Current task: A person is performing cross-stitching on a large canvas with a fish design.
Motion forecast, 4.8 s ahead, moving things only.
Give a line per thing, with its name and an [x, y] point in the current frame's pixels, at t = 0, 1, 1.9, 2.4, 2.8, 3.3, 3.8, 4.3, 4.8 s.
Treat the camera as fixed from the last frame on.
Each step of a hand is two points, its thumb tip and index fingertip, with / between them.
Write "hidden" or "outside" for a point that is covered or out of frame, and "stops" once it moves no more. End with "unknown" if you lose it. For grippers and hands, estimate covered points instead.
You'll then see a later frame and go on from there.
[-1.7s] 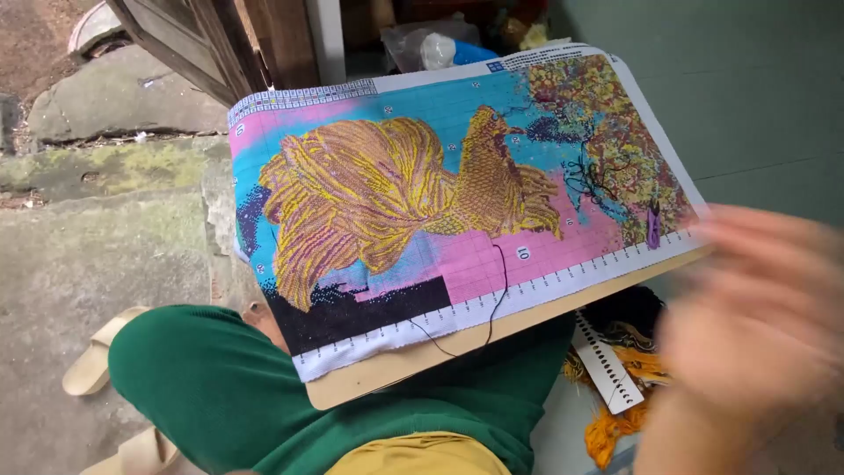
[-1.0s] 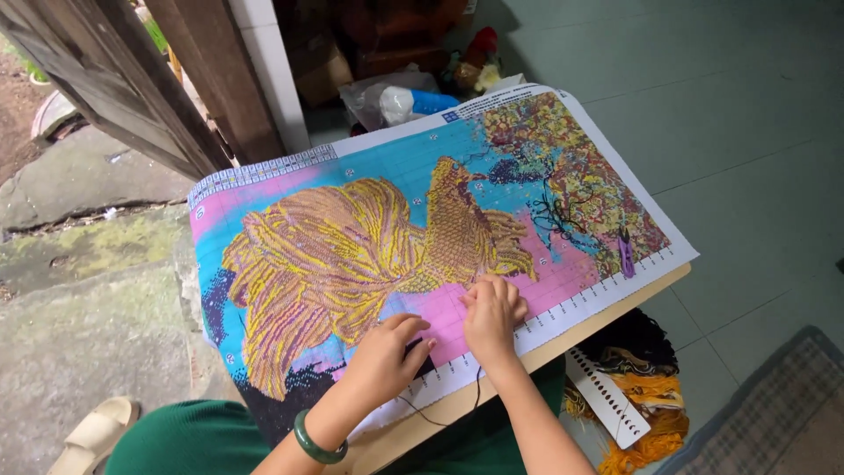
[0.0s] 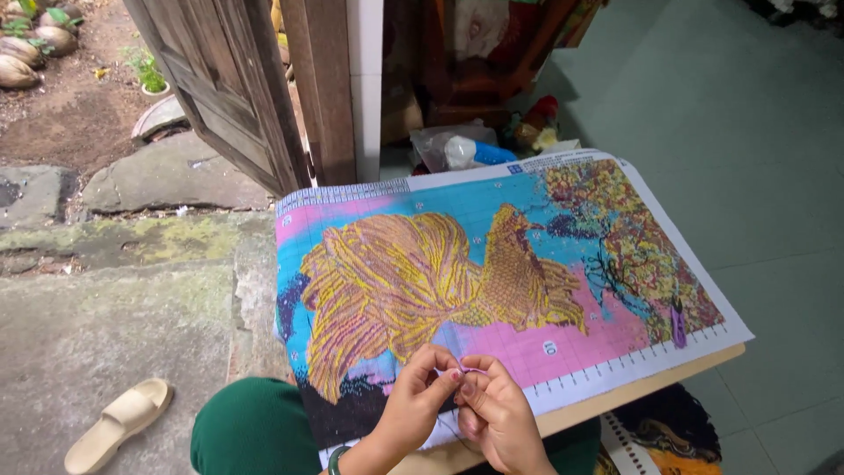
needle with black thread: [460, 373] [466, 455] [532, 409] [598, 422] [518, 403] [519, 402] [523, 406] [530, 418] [494, 391]
left hand: [458, 369]/[455, 375] [476, 472]/[463, 454] [430, 378]/[429, 382] [412, 389]/[417, 360] outside outside [350, 402]/[371, 383] [404, 405]/[398, 388] [378, 399]/[399, 412]
right hand: [462, 383]/[466, 367] outside/[476, 469] [711, 430]/[716, 443] [790, 450]/outside [492, 460]/[497, 435] [430, 443]/[424, 433] [449, 451]/[441, 436] [450, 465]/[450, 445] [495, 376]/[517, 347]

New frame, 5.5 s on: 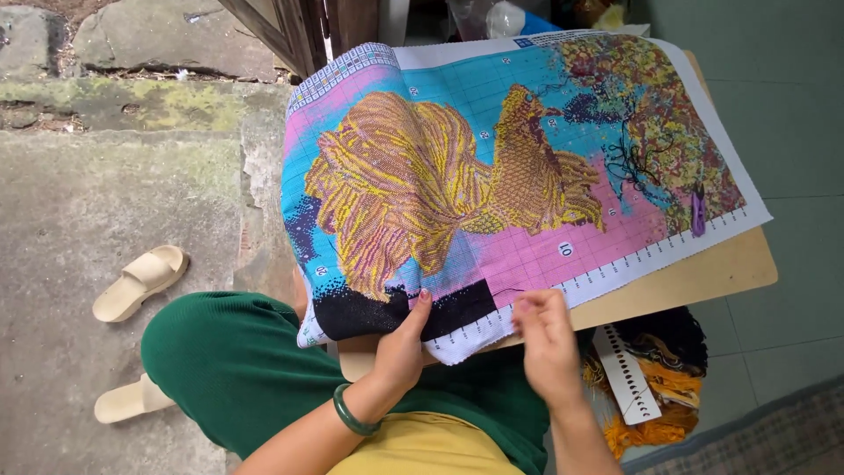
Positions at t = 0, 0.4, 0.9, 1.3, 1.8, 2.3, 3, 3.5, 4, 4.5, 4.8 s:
needle with black thread: [512, 293] [519, 305] [515, 305] [515, 304] [515, 303] [517, 304] [515, 301] [518, 300] [523, 297] [542, 295] [451, 299]
left hand: [429, 294]/[427, 300] [427, 304]/[425, 306] [431, 306]/[430, 307] [433, 311]/[431, 307] [434, 312]/[431, 305] [436, 311]/[434, 301] [437, 296]/[436, 298] [439, 299]/[441, 298] [440, 298]/[439, 303] [439, 303]/[449, 300] [434, 312]/[442, 298]
right hand: [520, 306]/[518, 301] [441, 343]/[433, 332] [442, 325]/[440, 317] [446, 324]/[444, 319] [448, 323]/[449, 320] [449, 322]/[451, 319] [443, 317]/[443, 317] [447, 316]/[446, 317] [448, 314]/[447, 316] [458, 307]/[462, 279] [455, 303]/[452, 294]

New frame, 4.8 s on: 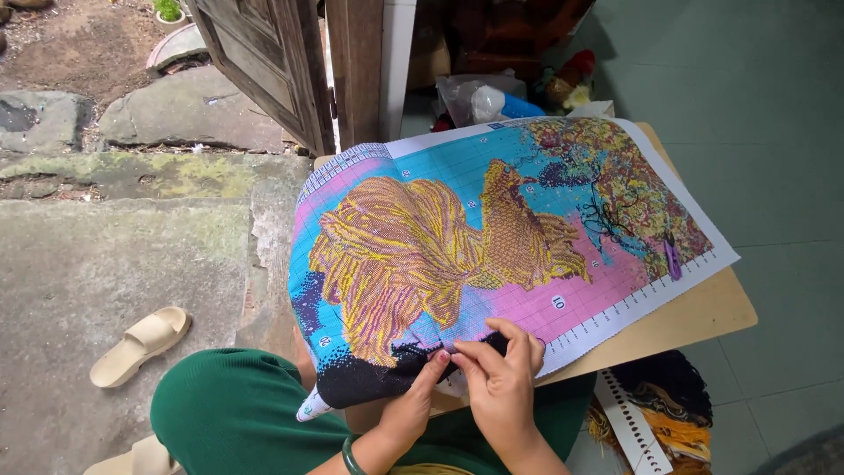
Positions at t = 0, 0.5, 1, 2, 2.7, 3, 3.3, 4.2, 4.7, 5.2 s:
needle with black thread: [455, 350] [550, 352] [621, 356] [525, 362] [528, 360] [527, 360] [530, 358] [539, 355] [527, 370] [495, 377]
left hand: [438, 364]/[444, 350] [422, 409]/[441, 361] [436, 385]/[437, 356] [445, 365]/[442, 359] [447, 370]/[447, 362] [450, 359]/[447, 361] [446, 358]/[447, 356] [445, 359]/[447, 361] [443, 393]/[443, 360] [445, 398]/[450, 365]
right hand: [458, 354]/[455, 345] [690, 318]/[687, 329] [809, 346]/[808, 369] [461, 375]/[456, 371] [461, 374]/[457, 373] [457, 372]/[454, 378] [455, 373]/[451, 372] [460, 361]/[475, 337] [654, 355]/[653, 363] unknown

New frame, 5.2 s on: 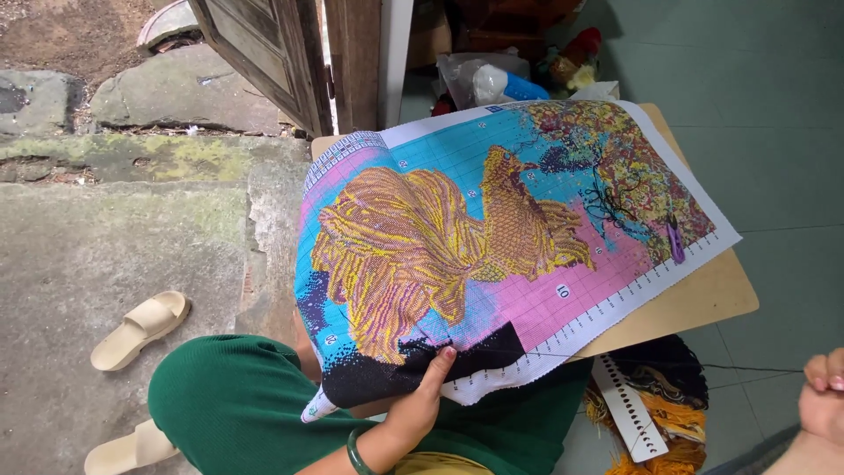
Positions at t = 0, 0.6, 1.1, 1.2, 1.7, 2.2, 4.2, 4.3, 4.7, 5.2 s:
needle with black thread: [493, 356] [462, 363] [455, 350] [456, 349] [457, 348] [509, 355] hidden hidden [512, 342] [518, 347]
left hand: [443, 376]/[448, 345] [441, 347]/[441, 340] [440, 342]/[441, 338] [441, 342]/[441, 339] [443, 343]/[443, 337] [445, 335]/[445, 335] [428, 388]/[444, 342] [423, 386]/[439, 339] [434, 341]/[433, 340] [439, 342]/[440, 347]

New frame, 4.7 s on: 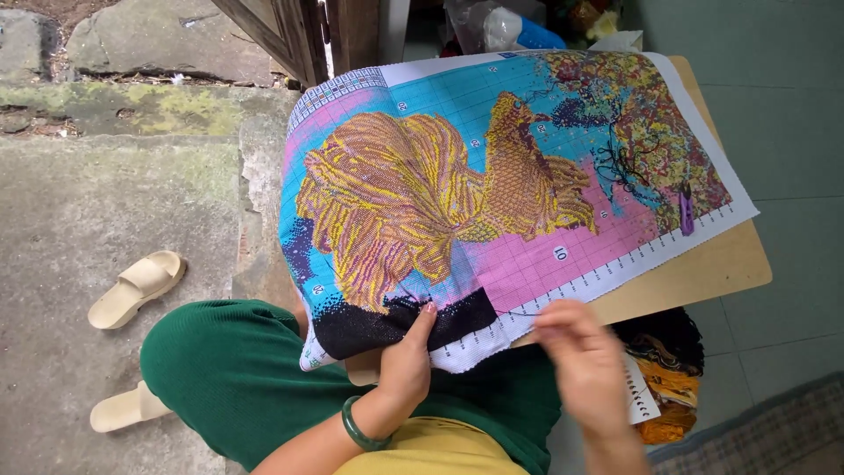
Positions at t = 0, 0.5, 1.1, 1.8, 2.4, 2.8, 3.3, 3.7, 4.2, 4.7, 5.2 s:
needle with black thread: [516, 314] [521, 319] [520, 320] [522, 320] [522, 319] [520, 317] [464, 316] [624, 342] [604, 336] [584, 342] [557, 343]
left hand: [434, 310]/[432, 309] [439, 312]/[440, 316] [439, 314]/[439, 308] [444, 314]/[442, 308] [442, 308]/[442, 310] [445, 308]/[446, 313] [439, 332]/[445, 306] [446, 347]/[450, 312] [448, 352]/[455, 317] [433, 356]/[447, 313] [447, 315]/[441, 307]
right hand: [548, 327]/[539, 323] [457, 329]/[452, 325] [455, 327]/[454, 326] [453, 326]/[453, 328] [451, 323]/[449, 324] [452, 318]/[456, 316] [483, 322]/[479, 319] outside [827, 323]/[814, 326] [761, 330]/[779, 318] [663, 319]/[669, 306]

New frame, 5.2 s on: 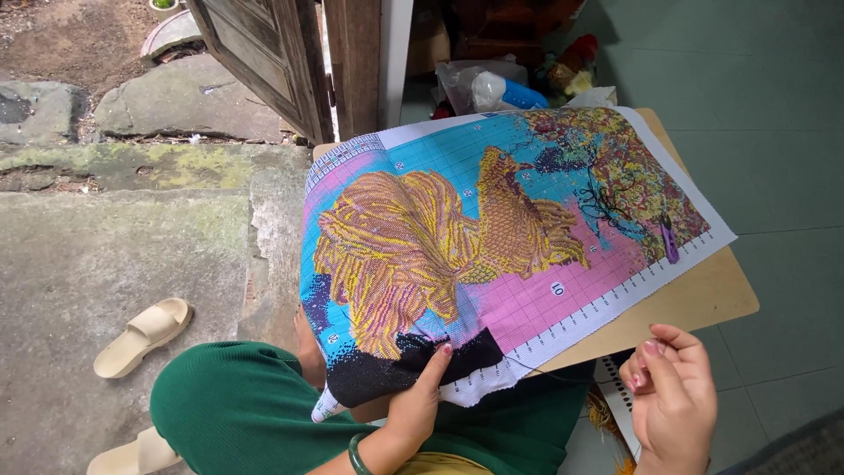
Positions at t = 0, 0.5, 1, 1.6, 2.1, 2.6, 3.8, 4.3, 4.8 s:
needle with black thread: [554, 375] [553, 375] [471, 370] [451, 352] [450, 352] [450, 352] [451, 340] [509, 363] [643, 374]
left hand: [447, 350]/[441, 343] [447, 377]/[445, 342] [440, 341]/[439, 347] [439, 348]/[441, 362] [439, 349]/[441, 358] [445, 342]/[441, 344] [442, 342]/[447, 344] [445, 359]/[445, 332] [454, 378]/[453, 343]
right hand: [651, 347]/[656, 334] [645, 349]/[646, 338] [476, 373]/[470, 369] [454, 359]/[450, 356] [454, 359]/[450, 356] [452, 356]/[449, 359] [457, 343]/[464, 320] [608, 352]/[606, 352] outside

